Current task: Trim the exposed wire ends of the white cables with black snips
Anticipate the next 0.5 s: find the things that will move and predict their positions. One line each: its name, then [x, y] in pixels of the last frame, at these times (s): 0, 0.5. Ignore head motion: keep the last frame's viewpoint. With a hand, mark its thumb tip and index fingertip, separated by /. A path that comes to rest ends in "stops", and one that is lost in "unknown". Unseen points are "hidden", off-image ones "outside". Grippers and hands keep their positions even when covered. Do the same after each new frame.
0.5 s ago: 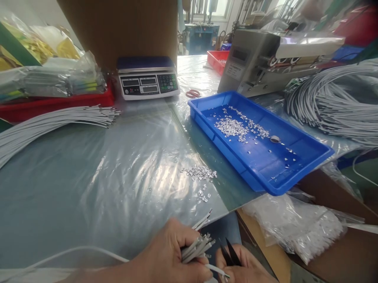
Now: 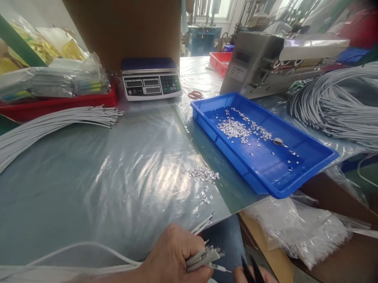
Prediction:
bunch of white cables: [201, 258] [199, 244]
black snips: [233, 229] [232, 205]
left hand: [205, 272]/[188, 275] [219, 270]/[190, 273]

